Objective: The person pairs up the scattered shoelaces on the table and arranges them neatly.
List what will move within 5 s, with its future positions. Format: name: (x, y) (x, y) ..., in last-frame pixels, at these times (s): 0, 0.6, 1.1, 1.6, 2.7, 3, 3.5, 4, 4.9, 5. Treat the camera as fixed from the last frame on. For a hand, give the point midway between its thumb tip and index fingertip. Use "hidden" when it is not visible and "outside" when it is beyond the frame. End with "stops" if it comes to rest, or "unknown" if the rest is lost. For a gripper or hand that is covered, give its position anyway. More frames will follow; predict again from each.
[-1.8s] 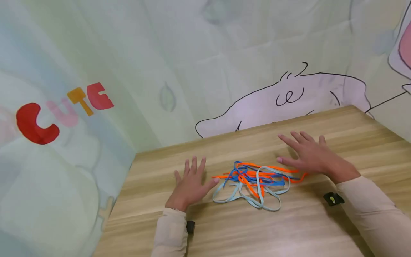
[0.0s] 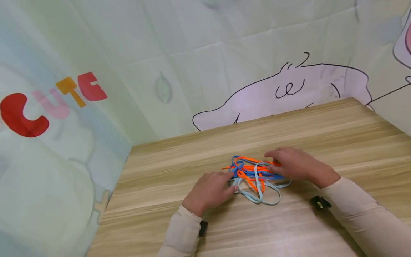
light blue shoelace: (257, 173) (257, 173) (257, 173) (257, 173) (254, 169) (259, 169) (265, 162) (263, 154) (253, 135) (253, 133)
left hand: (227, 183) (228, 183) (228, 179) (228, 172) (244, 174) (251, 184) (261, 199) (252, 188) (210, 152) (208, 152)
right hand: (258, 163) (263, 171) (265, 173) (266, 171) (253, 160) (254, 157) (258, 148) (264, 137) (277, 123) (279, 122)

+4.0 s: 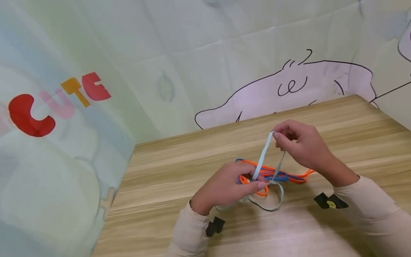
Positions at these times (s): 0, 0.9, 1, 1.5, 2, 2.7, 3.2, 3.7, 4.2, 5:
light blue shoelace: (264, 152) (254, 133) (254, 132) (253, 132) (253, 131) (250, 130) (249, 130) (248, 132) (251, 135) (248, 132)
left hand: (253, 186) (212, 151) (209, 150) (201, 149) (196, 148) (189, 148) (183, 146) (180, 145) (182, 143) (179, 145)
right hand: (266, 135) (278, 122) (280, 121) (285, 118) (286, 118) (287, 118) (289, 117) (291, 116) (295, 115) (297, 115)

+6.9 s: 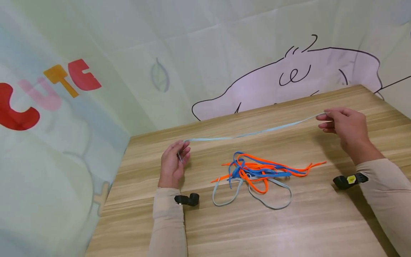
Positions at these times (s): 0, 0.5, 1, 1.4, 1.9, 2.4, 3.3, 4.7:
left hand: (176, 141) (178, 140) (180, 140) (178, 140) (176, 141) (176, 143) (178, 144) (185, 145)
right hand: (315, 111) (310, 111) (305, 114) (306, 116) (303, 114) (311, 112) (318, 113) (307, 116)

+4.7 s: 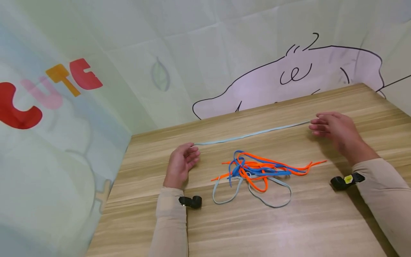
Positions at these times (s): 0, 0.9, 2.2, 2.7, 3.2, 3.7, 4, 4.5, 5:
left hand: (186, 144) (211, 167) (212, 179) (211, 178) (212, 169) (214, 165) (216, 162) (222, 160) (230, 160)
right hand: (307, 115) (302, 117) (296, 120) (295, 121) (287, 124) (276, 129) (266, 134) (242, 149) (235, 164)

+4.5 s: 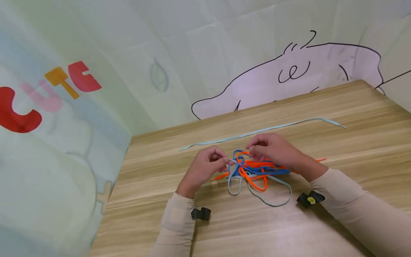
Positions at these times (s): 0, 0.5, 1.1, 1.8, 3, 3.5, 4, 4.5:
light blue shoelace: (249, 188) (249, 187) (245, 180) (245, 159) (246, 134) (247, 131) (249, 126) (252, 122)
left hand: (221, 160) (228, 160) (237, 163) (232, 167) (204, 159) (193, 159) (184, 155) (178, 151)
right hand: (240, 149) (234, 164) (238, 151) (266, 115) (306, 88) (311, 87) (313, 88) (318, 87)

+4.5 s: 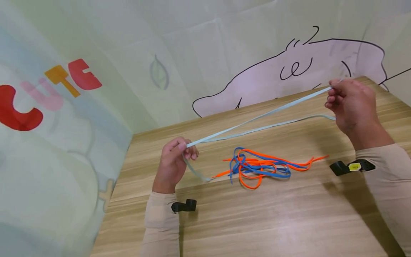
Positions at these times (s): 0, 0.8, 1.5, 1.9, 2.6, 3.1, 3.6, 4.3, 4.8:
light blue shoelace: (254, 119) (258, 117) (263, 114) (265, 115) (265, 118) (264, 121) (263, 128) stops
left hand: (180, 149) (173, 145) (174, 143) (174, 143) (172, 144) (174, 143) (174, 141) (177, 139) (173, 138)
right hand: (321, 84) (329, 83) (339, 80) (343, 83) (343, 88) (338, 91) (331, 93) (324, 96) (321, 97)

